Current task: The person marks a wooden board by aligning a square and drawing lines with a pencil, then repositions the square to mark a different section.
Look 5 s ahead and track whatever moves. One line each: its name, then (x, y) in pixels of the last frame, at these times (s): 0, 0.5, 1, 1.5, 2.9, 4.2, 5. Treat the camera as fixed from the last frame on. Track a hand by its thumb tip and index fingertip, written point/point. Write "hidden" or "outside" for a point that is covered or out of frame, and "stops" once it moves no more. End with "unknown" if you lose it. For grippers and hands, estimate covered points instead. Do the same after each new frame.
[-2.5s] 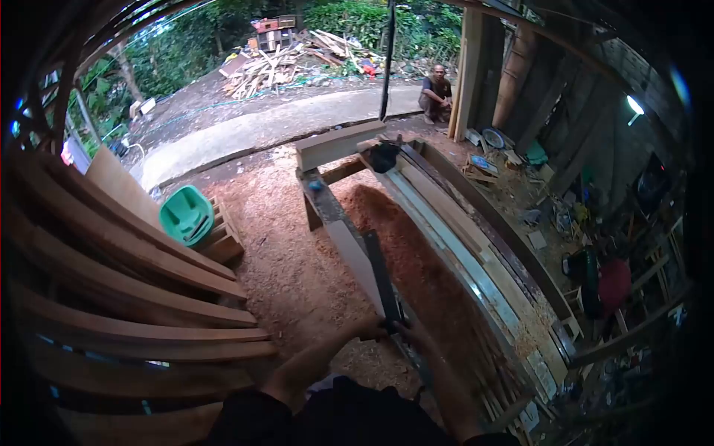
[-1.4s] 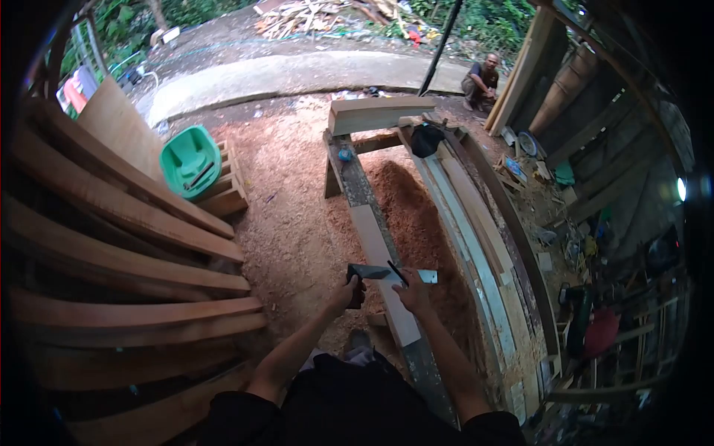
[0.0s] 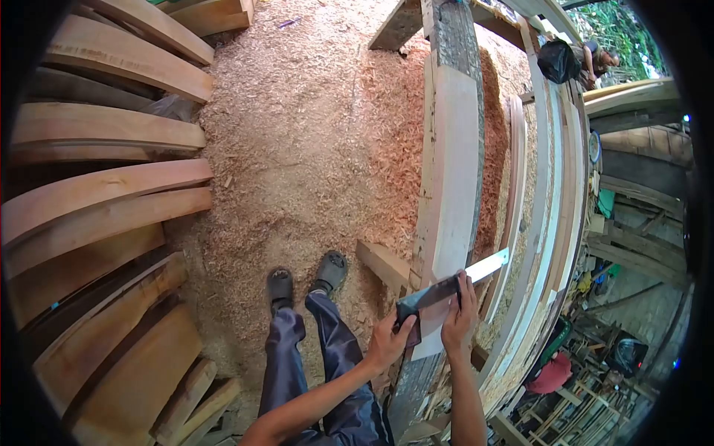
metal try square with black handle: (437, 293) (451, 236) (450, 235) (448, 232) (458, 227) (452, 227) (447, 235)
black pencil: (459, 292) (456, 248) (448, 251) (449, 248) (459, 242) (494, 206) (487, 221)
left hand: (414, 316)/(410, 311) (429, 253)/(426, 253) (430, 250)/(424, 255) (431, 245)/(425, 250) (434, 240)/(426, 230) (437, 253)/(437, 224) (437, 252)/(427, 255)
right hand: (459, 296)/(461, 275) (461, 257)/(464, 231) (458, 260)/(462, 229) (458, 256)/(461, 226) (474, 250)/(473, 224) (491, 207)/(482, 204) (467, 216)/(468, 213)

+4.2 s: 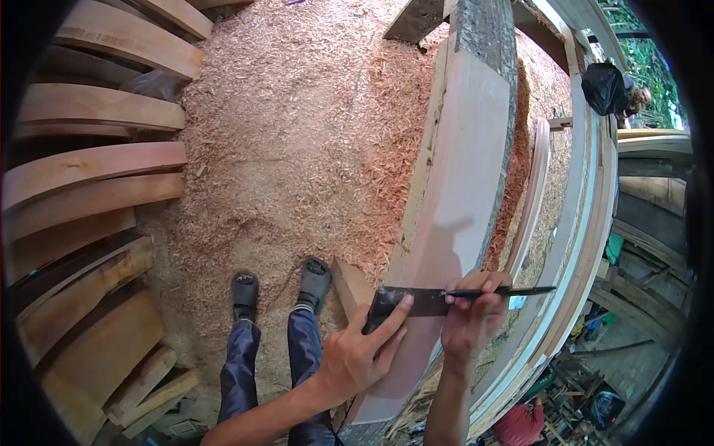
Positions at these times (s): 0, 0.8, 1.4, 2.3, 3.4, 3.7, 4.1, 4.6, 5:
metal try square with black handle: (430, 302) (422, 305) (421, 303) (434, 301) (410, 336) (414, 322) stops
black pencil: (500, 292) (483, 312) (493, 313) (497, 341) (419, 379) (422, 376) (427, 370) (431, 370) (435, 370)
left hand: (400, 332)/(407, 296) (401, 329)/(388, 327) (398, 329)/(387, 321) (397, 327)/(384, 318) (378, 359)/(372, 347) (384, 346)/(378, 335) stops
right hand: (496, 296)/(483, 282) (454, 296)/(458, 290) (437, 293)/(438, 291) (485, 305)/(492, 291) (406, 349)/(425, 333) unknown

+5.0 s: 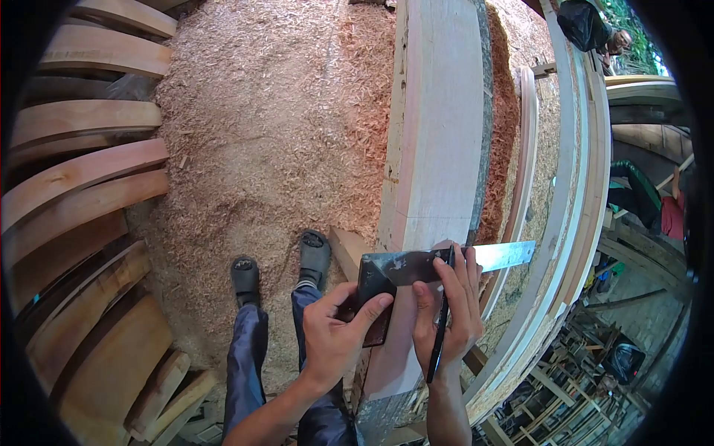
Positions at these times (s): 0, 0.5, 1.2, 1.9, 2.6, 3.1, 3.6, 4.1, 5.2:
metal try square with black handle: (417, 266) (421, 266) (416, 268) (416, 269) (432, 266) (419, 276) stops
black pencil: (451, 321) (456, 320) (500, 252) (492, 256) (526, 276) (431, 324) stops

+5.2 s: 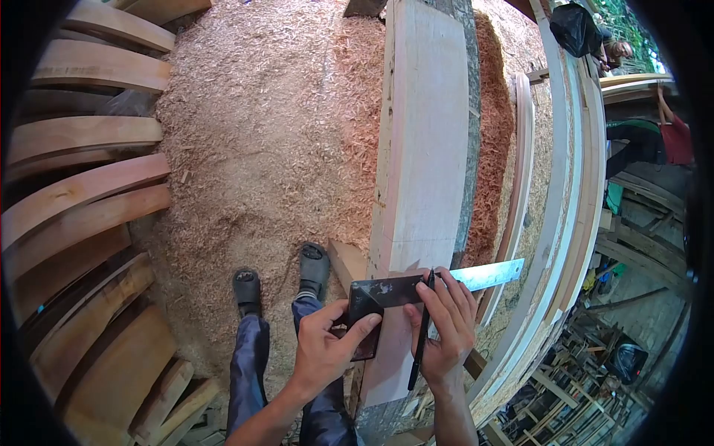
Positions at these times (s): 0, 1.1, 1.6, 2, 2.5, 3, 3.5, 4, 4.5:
black pencil: (422, 334) (436, 330) (445, 329) (485, 280) (482, 282) (486, 284) (489, 285) (488, 288) (475, 314)
right hand: (410, 308)/(419, 285) (424, 305)/(430, 282) (435, 301)/(442, 278) (430, 277)/(424, 270) (422, 279)/(417, 270) (427, 278)/(424, 271) (435, 276)/(432, 272) (429, 279)/(428, 272) (449, 281)/(452, 264)

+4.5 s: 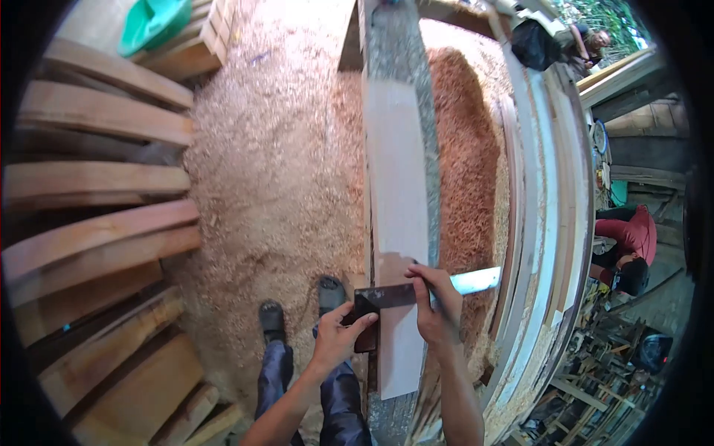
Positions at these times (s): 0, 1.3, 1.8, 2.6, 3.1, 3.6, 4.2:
metal try square with black handle: (402, 294) outside outside outside (457, 443) (458, 435) outside
black pencil: (437, 303) outside outside outside outside outside outside
left hand: (372, 316)/(368, 307) outside outside outside outside/(479, 405) (471, 390)/(479, 346) outside
right hand: (415, 280)/(414, 268) outside outside outside outside outside outside/(283, 419)

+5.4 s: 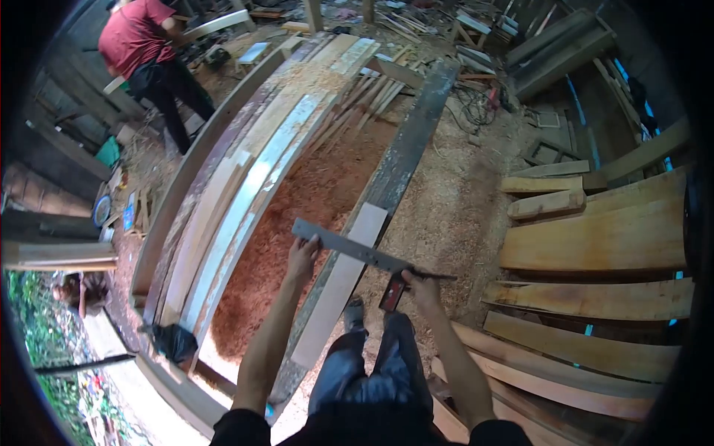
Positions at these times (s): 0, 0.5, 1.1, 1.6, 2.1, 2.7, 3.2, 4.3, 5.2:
metal try square with black handle: (363, 253) (364, 235) (367, 227) stops
black pencil: (433, 275) (401, 264) (398, 259) (393, 252) (392, 252) (393, 250) (393, 252) (377, 257) (379, 260)
left hand: (315, 236)/(313, 232) (330, 230)/(322, 228) (367, 242)/(363, 226) (371, 238)/(361, 219) (372, 237)/(360, 219) (371, 236)/(360, 218) (366, 235)/(360, 218) stops
right hand: (404, 270)/(407, 267) (391, 248)/(393, 247) (386, 245)/(393, 239) (386, 239)/(392, 234) (386, 239)/(392, 234) (387, 238)/(393, 233) (384, 239)/(393, 233) (373, 249)/(390, 239) (377, 247)/(388, 242)

